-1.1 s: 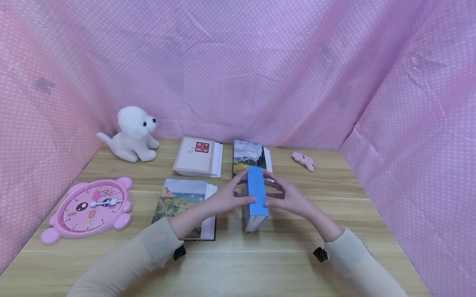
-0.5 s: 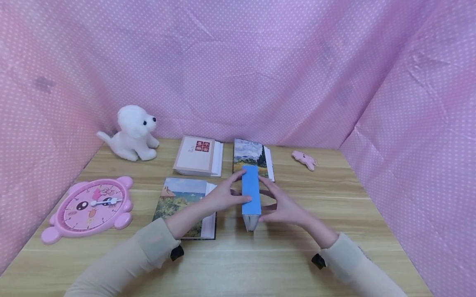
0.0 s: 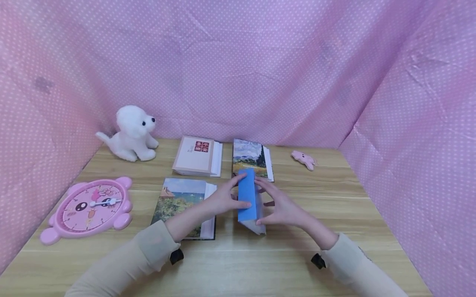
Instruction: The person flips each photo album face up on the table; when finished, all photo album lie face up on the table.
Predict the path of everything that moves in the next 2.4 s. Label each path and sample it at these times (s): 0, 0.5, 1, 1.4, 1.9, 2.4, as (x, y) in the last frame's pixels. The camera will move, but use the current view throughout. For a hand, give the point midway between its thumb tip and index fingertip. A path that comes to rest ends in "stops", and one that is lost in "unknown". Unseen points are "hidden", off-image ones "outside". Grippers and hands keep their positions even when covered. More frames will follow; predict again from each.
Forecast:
blue photo album: (250, 201) (250, 206) (251, 207) (252, 209) stops
left hand: (247, 189) (246, 194) (242, 197) (239, 201) stops
right hand: (253, 202) (250, 208) (251, 215) (251, 218) stops

